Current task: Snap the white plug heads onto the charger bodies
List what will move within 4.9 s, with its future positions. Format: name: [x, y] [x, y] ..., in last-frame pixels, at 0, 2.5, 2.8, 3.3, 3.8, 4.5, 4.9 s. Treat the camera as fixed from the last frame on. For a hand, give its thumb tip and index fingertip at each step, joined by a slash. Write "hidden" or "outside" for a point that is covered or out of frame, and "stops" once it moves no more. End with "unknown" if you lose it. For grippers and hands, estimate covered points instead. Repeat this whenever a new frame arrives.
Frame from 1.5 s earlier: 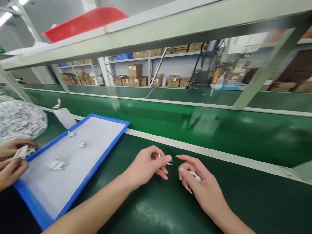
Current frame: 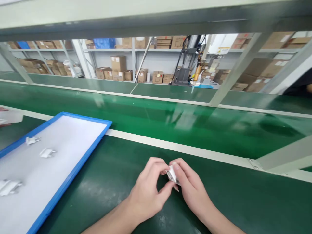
white two-pin plug head: [172, 174] [165, 167] [169, 163] [168, 166] [167, 168] stops
white two-pin plug head: hidden [177, 174] [179, 177] [179, 180] [176, 184] stops
left hand: [170, 181]/[171, 172] [166, 168]/[165, 169] [171, 175]/[168, 155] [169, 173]/[168, 172] [162, 165]/[163, 183] [167, 173]/[169, 170] [168, 173]/[169, 170]
right hand: [171, 163]/[169, 173] [162, 170]/[163, 167] [169, 162]/[171, 168] [175, 161]/[173, 168] [167, 166]/[170, 172] [168, 166]/[169, 175] [168, 166]/[166, 161]

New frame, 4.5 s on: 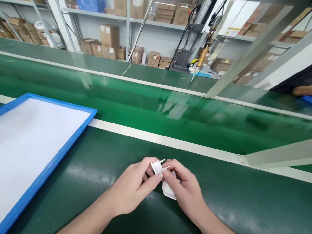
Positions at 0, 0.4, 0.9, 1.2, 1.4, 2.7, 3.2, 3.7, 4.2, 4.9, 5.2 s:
white two-pin plug head: [156, 167] [158, 168] [158, 170] [158, 177] [159, 182] [159, 177] [165, 172] [167, 167] [162, 175] [162, 171] [162, 170]
white two-pin plug head: [169, 189] [169, 189] [169, 191] [168, 193] [167, 196] [171, 196] [171, 191] [179, 187] [165, 196] [166, 195] [166, 193]
left hand: [161, 176]/[162, 171] [162, 176]/[162, 170] [160, 180]/[158, 176] [153, 181]/[156, 177] [151, 182]/[158, 182] [158, 179]/[158, 178] [151, 182]/[163, 171] [155, 179]/[155, 161] [158, 181]/[162, 170] [157, 177]/[165, 166] [157, 179]/[164, 164]
right hand: [163, 169]/[162, 177] [162, 168]/[160, 160] [159, 177]/[160, 164] [158, 177]/[156, 169] [157, 180]/[157, 171] [161, 173]/[158, 165] [165, 168]/[160, 165] [173, 162]/[163, 166] [163, 180]/[160, 169] [164, 178]/[165, 164] [165, 172]/[164, 166]

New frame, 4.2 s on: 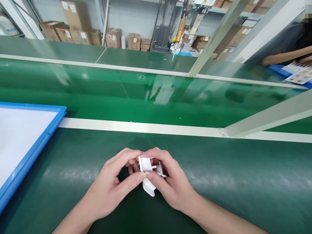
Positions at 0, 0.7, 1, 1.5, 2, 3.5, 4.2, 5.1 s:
white two-pin plug head: [145, 164] [145, 160] [146, 159] [146, 158] [145, 156] [144, 161] [146, 160] [129, 157]
white two-pin plug head: [149, 187] [150, 185] [152, 181] [153, 176] [156, 172] [153, 183] [157, 179] [159, 173]
left hand: [142, 171]/[147, 158] [141, 168]/[148, 154] [142, 169]/[148, 152] [142, 169]/[147, 154] [141, 163]/[146, 151] [143, 167]/[139, 175] [140, 164]/[145, 154] [126, 156]/[133, 159]
right hand: [146, 170]/[142, 159] [148, 167]/[148, 152] [149, 161]/[148, 154] [150, 157]/[145, 155] [154, 152]/[145, 156] [146, 161]/[144, 158] [150, 155]/[146, 154] [160, 149]/[149, 153]

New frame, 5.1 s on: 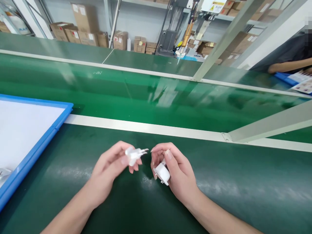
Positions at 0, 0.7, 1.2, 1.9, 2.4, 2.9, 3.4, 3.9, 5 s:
white two-pin plug head: [134, 155] [136, 185] [127, 169] [125, 167] [128, 169] [127, 167] [125, 167] [125, 166] hidden
white two-pin plug head: [162, 173] [157, 178] [144, 164] [144, 160] [149, 161] [149, 160] [150, 161] [146, 158] [135, 181]
left hand: [131, 154]/[137, 158] [161, 193]/[149, 184] [147, 168]/[144, 167] [148, 168]/[145, 153] [148, 174]/[147, 151] [147, 168]/[147, 155] [146, 170]/[148, 160] [146, 166]/[146, 149] [155, 187]/[155, 184]
right hand: [164, 149]/[152, 153] [159, 168]/[158, 165] [163, 154]/[157, 151] [151, 164]/[148, 153] [151, 164]/[151, 157] [152, 161]/[152, 151] [154, 162]/[150, 155] [151, 166]/[152, 154] [145, 204]/[145, 176]

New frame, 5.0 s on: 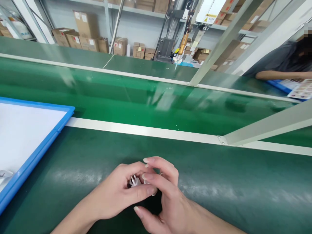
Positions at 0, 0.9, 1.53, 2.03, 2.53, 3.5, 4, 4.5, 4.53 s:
white two-pin plug head: [135, 182] [135, 180] [131, 170] [131, 171] [130, 168] hidden hidden hidden hidden
white two-pin plug head: hidden [147, 163] [147, 164] [145, 167] [144, 164] [132, 186] [142, 187] [152, 188] [154, 183]
left hand: [154, 187]/[154, 185] [142, 173]/[149, 168] [147, 170]/[147, 169] [149, 175]/[144, 163] [149, 174]/[143, 158] [127, 167]/[140, 151] unknown
right hand: [144, 204]/[145, 175] [147, 168]/[145, 158] [152, 168]/[144, 162] [152, 172]/[148, 160] [153, 166]/[148, 160] [126, 193]/[123, 165] unknown

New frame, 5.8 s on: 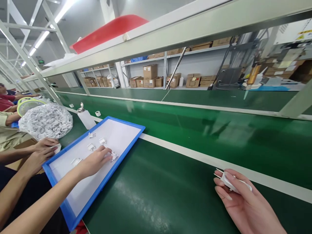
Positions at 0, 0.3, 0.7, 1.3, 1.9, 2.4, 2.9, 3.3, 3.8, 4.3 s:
white two-pin plug head: [230, 182] [227, 180] [230, 188] [242, 197] [241, 191] [238, 186] [236, 193] [236, 191] [236, 191] [241, 193]
white two-pin plug head: [113, 156] [115, 155] [147, 146] [218, 179] [219, 179] [219, 179] [218, 180] [214, 177] [216, 179] [220, 175]
left hand: [112, 154]/[111, 154] [117, 154]/[112, 157] [150, 148]/[143, 148] [224, 183]/[216, 180] [215, 176]/[215, 178] [218, 186]/[217, 178] [215, 183]/[211, 171] [214, 178]/[206, 164] [215, 172]/[211, 167] [159, 123]/[155, 117]
right hand: [224, 172]/[226, 171] [220, 175]/[224, 169] [221, 177]/[222, 176] [228, 177]/[225, 179] [219, 188]/[219, 172] [219, 185]/[221, 167] [216, 186]/[213, 176] [219, 182]/[215, 179] [216, 176]/[217, 178] [224, 173]/[222, 175]

